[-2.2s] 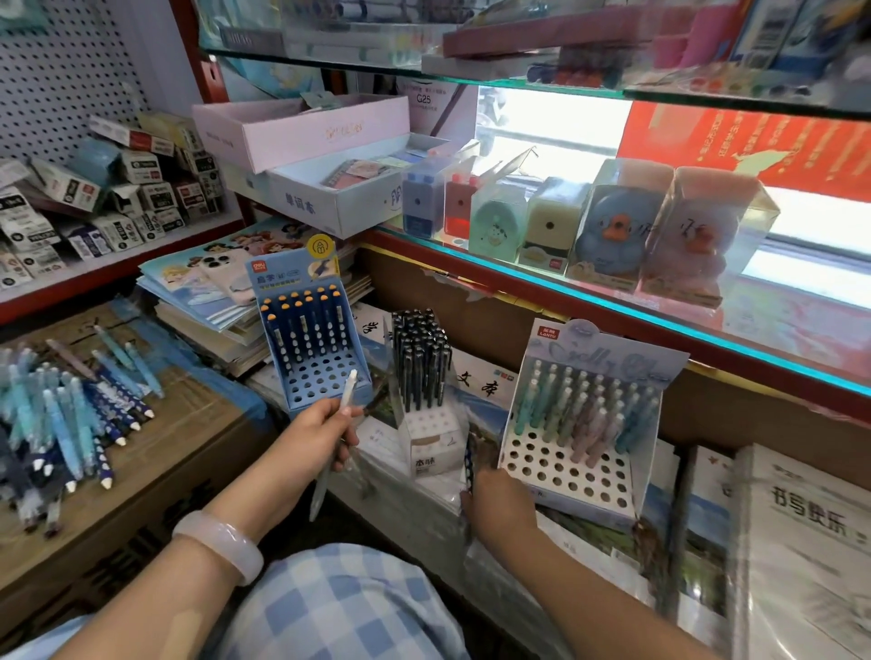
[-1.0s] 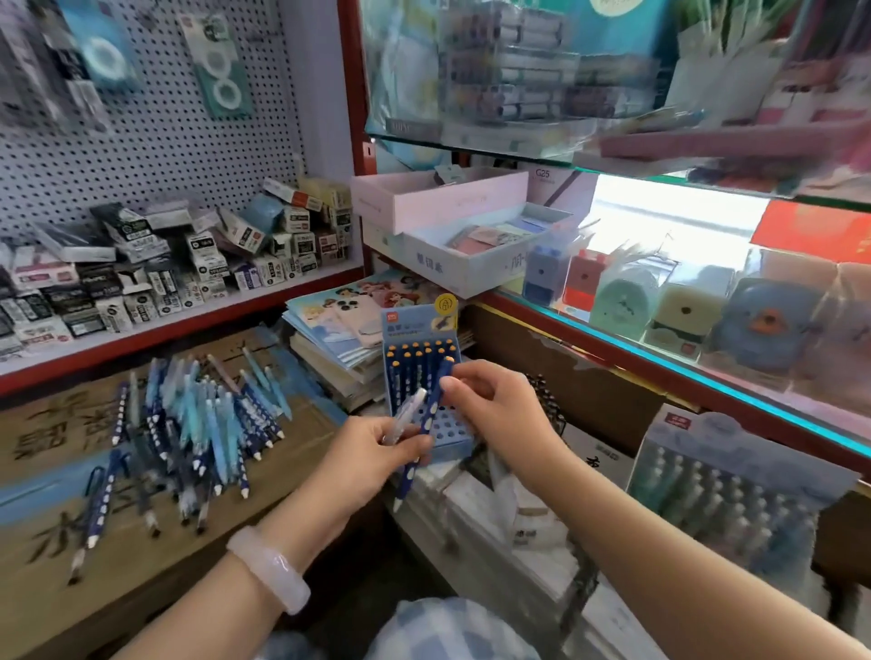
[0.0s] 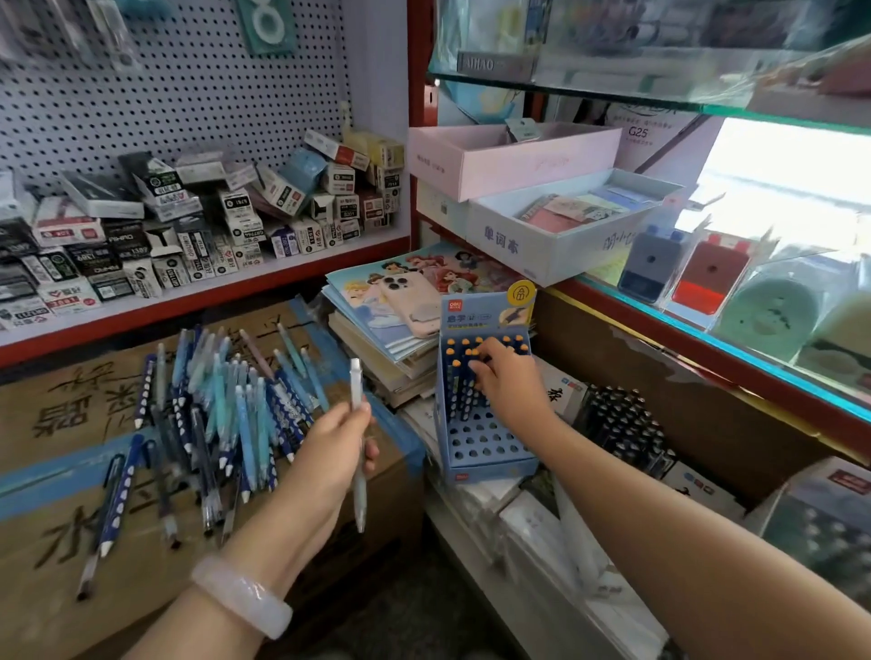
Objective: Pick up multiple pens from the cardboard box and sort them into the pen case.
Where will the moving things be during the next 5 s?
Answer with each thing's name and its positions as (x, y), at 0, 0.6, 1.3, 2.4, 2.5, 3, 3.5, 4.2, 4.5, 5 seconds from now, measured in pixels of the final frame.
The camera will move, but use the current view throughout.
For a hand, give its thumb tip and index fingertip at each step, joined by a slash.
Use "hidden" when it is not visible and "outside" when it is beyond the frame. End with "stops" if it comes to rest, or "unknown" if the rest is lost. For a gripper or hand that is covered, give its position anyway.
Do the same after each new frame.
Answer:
pale grey pen: (358, 444) (475, 423) outside (861, 618) hidden hidden hidden hidden hidden hidden
bunch of dark pens: (112, 509) (112, 509) (112, 509) (112, 509) (112, 509) (112, 509) (112, 509) (153, 489) (128, 488) (149, 464)
left hand: (365, 402)/(382, 402) (496, 390)/(508, 363) (839, 565)/(795, 475) (737, 569)/(709, 487) (699, 548)/(674, 470) (338, 474)/(338, 419) (119, 495)/(98, 474) (186, 454)/(134, 468) (114, 489)/(113, 475) (172, 449)/(169, 444)
right hand: (473, 358)/(476, 355) (487, 346)/(482, 358) outside outside/(862, 604) outside (441, 443)/(444, 422) (228, 444)/(235, 430) (247, 427)/(245, 422) (257, 429)/(256, 421) (246, 409)/(249, 413)

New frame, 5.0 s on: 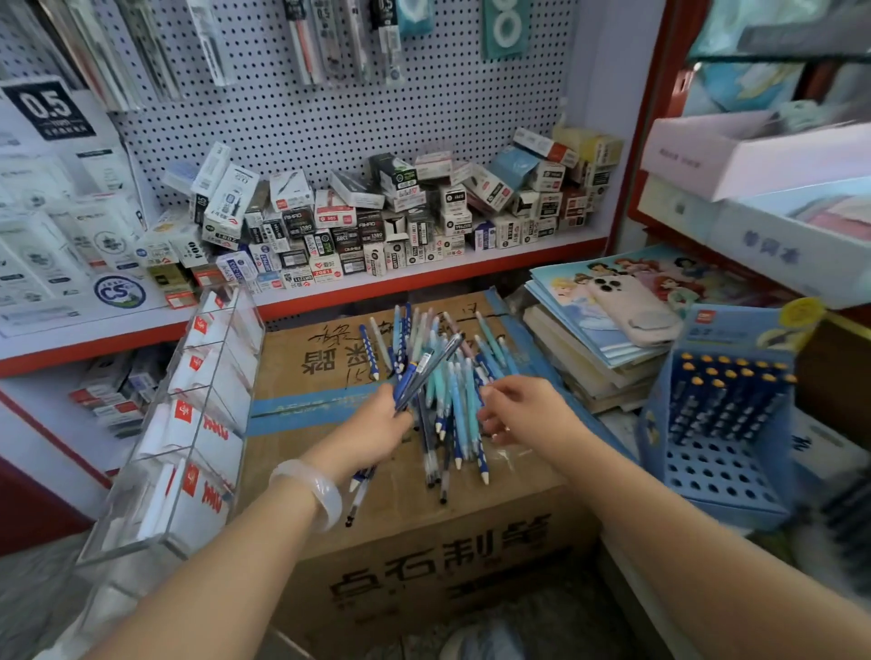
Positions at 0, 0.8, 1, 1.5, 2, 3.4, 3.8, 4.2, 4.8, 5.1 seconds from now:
bunch of dark pens: (395, 415) (695, 449) (856, 501) outside outside outside outside outside (856, 570) outside
left hand: (413, 407)/(411, 402) (713, 402)/(724, 415) (864, 430)/outside outside outside outside outside outside (858, 530)/outside outside
right hand: (481, 386)/(478, 390) outside outside outside outside outside outside outside outside outside

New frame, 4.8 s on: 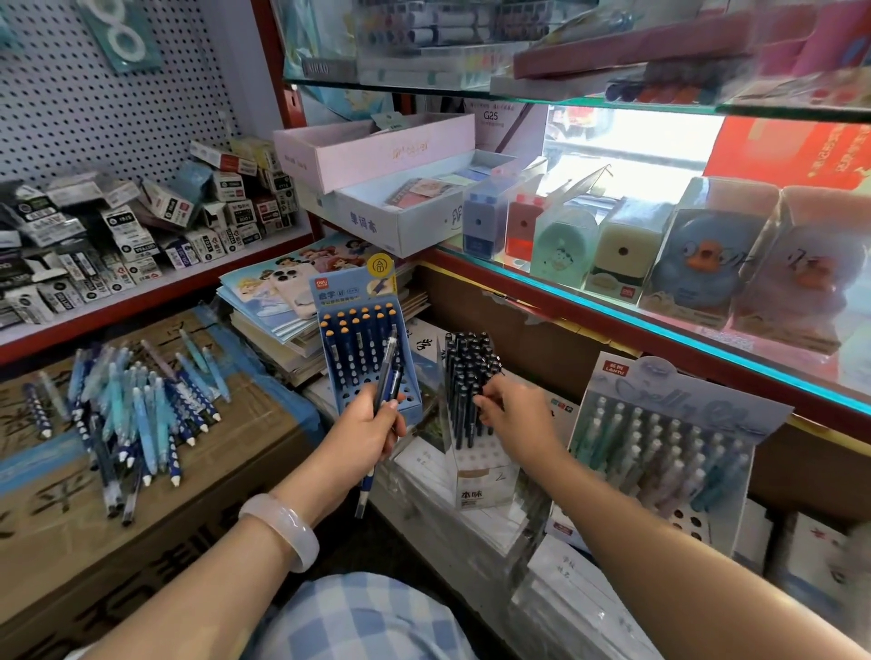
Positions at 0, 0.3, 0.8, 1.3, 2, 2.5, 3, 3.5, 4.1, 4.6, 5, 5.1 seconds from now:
bunch of dark pens: (380, 419) (394, 413) (402, 430) (362, 423) (376, 419) (419, 417) hidden hidden hidden hidden hidden hidden
black gel pen: hidden hidden (436, 367) (501, 389) (484, 413) hidden hidden hidden hidden hidden hidden hidden
black gel pen: hidden hidden hidden hidden hidden (438, 397) (522, 368) (507, 398) (498, 409) hidden hidden hidden
navy dotted pencil: hidden hidden hidden hidden hidden hidden (389, 395) (377, 402) (386, 406) (376, 402) (376, 336) (373, 331)
left hand: (394, 395)/(409, 390) (408, 391)/(424, 387) (433, 409)/(437, 403) (377, 393)/(388, 383) (391, 394)/(393, 387) (441, 396)/(451, 397) (401, 382)/(420, 384) (380, 396)/(399, 388) (385, 395)/(396, 394) (375, 397)/(384, 397) (277, 386)/(278, 365) (261, 399)/(255, 369)
right hand: (474, 394)/(479, 400) (469, 363)/(474, 355) (457, 321)/(450, 330) (506, 356)/(508, 364) (481, 394)/(485, 399) (452, 363)/(443, 367) (536, 328)/(534, 330) (507, 365)/(511, 372) (503, 381)/(508, 369) (388, 347)/(386, 353) (387, 304)/(383, 305) (379, 303)/(376, 304)

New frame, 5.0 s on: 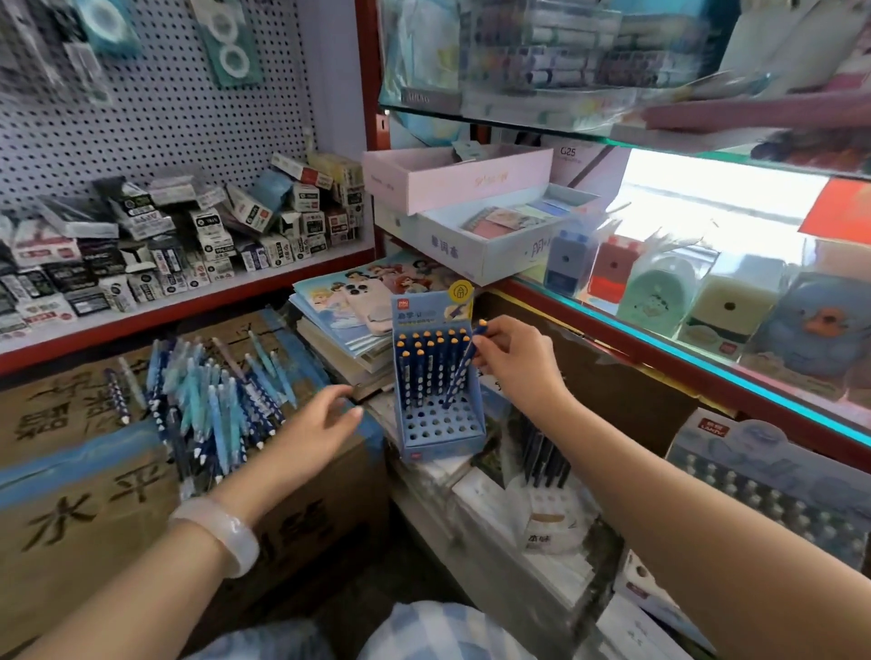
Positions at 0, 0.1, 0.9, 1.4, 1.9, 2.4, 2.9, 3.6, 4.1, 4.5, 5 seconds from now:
navy dotted pencil: (463, 365) (456, 359) (435, 369) (430, 376) hidden hidden hidden hidden hidden hidden hidden
bunch of pastel blue pens: hidden hidden hidden hidden hidden (157, 375) (180, 366) (176, 379) (164, 392) (121, 416) (88, 442)
left hand: (364, 404)/(361, 382) (344, 415)/(336, 383) (342, 428)/(341, 399) (339, 432)/(341, 401) (257, 431)/(258, 399) (153, 422)/(134, 406) (213, 366)/(180, 341) (190, 384)/(175, 369) (182, 398)/(163, 401) (139, 422)/(135, 427) (112, 457)/(112, 447)
right hand: (477, 334)/(473, 335) (466, 331)/(462, 332) (438, 343)/(442, 348) (433, 358)/(438, 359) (359, 344)/(357, 331) (219, 391)/(223, 379) (242, 367)/(244, 357) (270, 363)/(268, 358) (269, 367)/(269, 362) (241, 383)/(243, 381) (165, 402)/(148, 384)

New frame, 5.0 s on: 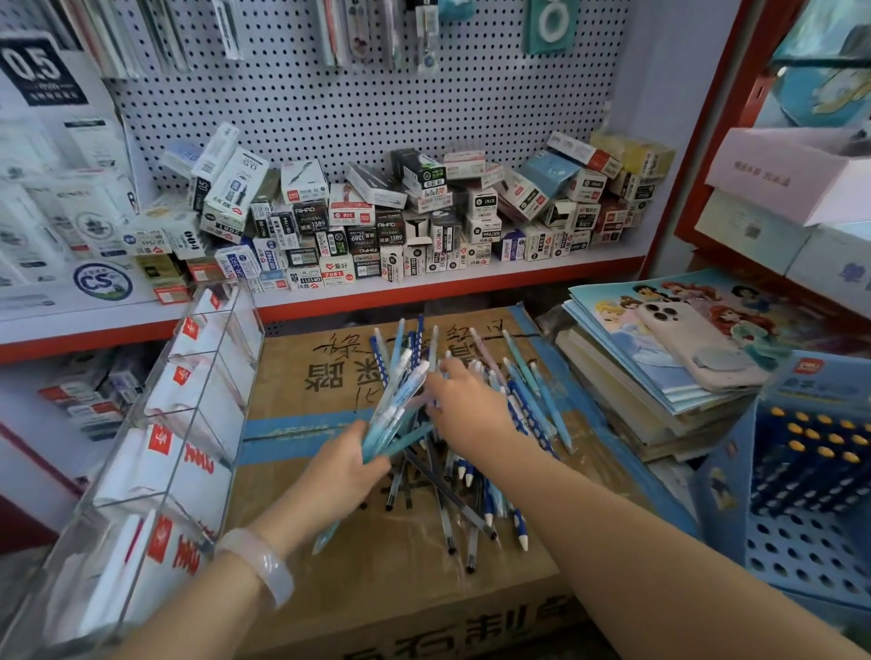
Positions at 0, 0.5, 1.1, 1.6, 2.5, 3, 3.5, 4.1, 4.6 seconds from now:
bunch of pastel blue pens: (380, 430) (399, 424) (716, 420) outside hidden hidden hidden outside outside
pale pink pen: (486, 357) (484, 356) outside outside hidden hidden hidden hidden hidden
left hand: (391, 449)/(391, 436) (411, 439)/(414, 424) (732, 426)/(740, 429) outside unknown
right hand: (440, 400)/(424, 374) (503, 357)/(487, 344) outside unknown

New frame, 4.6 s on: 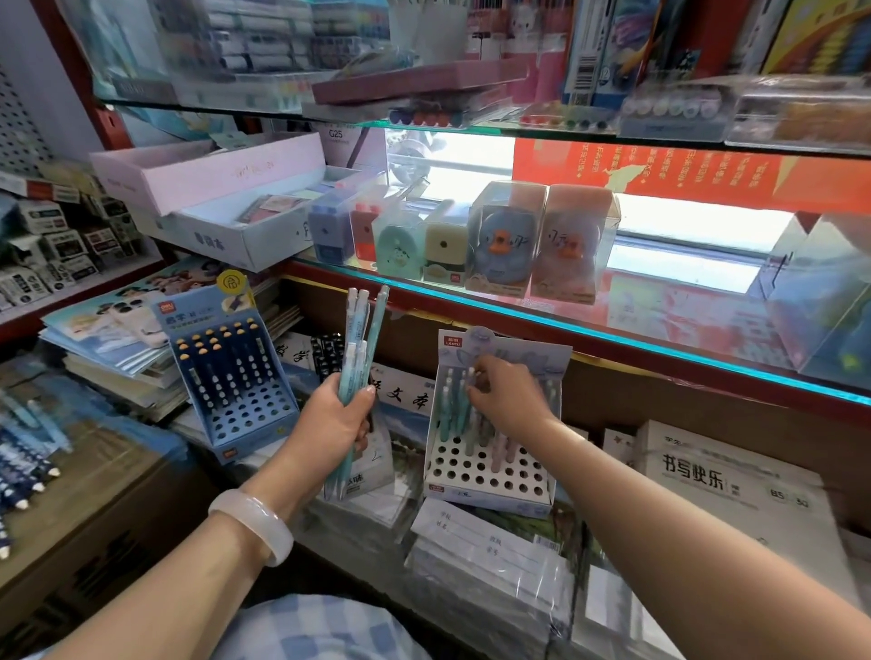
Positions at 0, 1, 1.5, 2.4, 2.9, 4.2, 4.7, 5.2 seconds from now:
bunch of pastel blue pens: (351, 389) (368, 398) (367, 413) (330, 414) (357, 412) (328, 412) (340, 409) (358, 404)
pastel teal pen: hidden hidden (422, 361) (444, 420) hidden hidden hidden hidden
pastel teal pen: hidden hidden hidden hidden (385, 396) (460, 412) (459, 417) (456, 420)
left hand: (371, 384)/(376, 382) (391, 399)/(398, 393) (396, 408)/(402, 417) (346, 406)/(359, 404) (381, 404)/(391, 399) (351, 390)/(348, 409) (350, 383)/(366, 401) (360, 388)/(380, 400)
right hand: (468, 381)/(467, 376) (459, 337)/(452, 346) (449, 316)/(441, 318) (447, 396)/(449, 400) (404, 371)/(391, 375) (464, 379)/(466, 380) (462, 392)/(460, 374) (453, 379)/(450, 373)

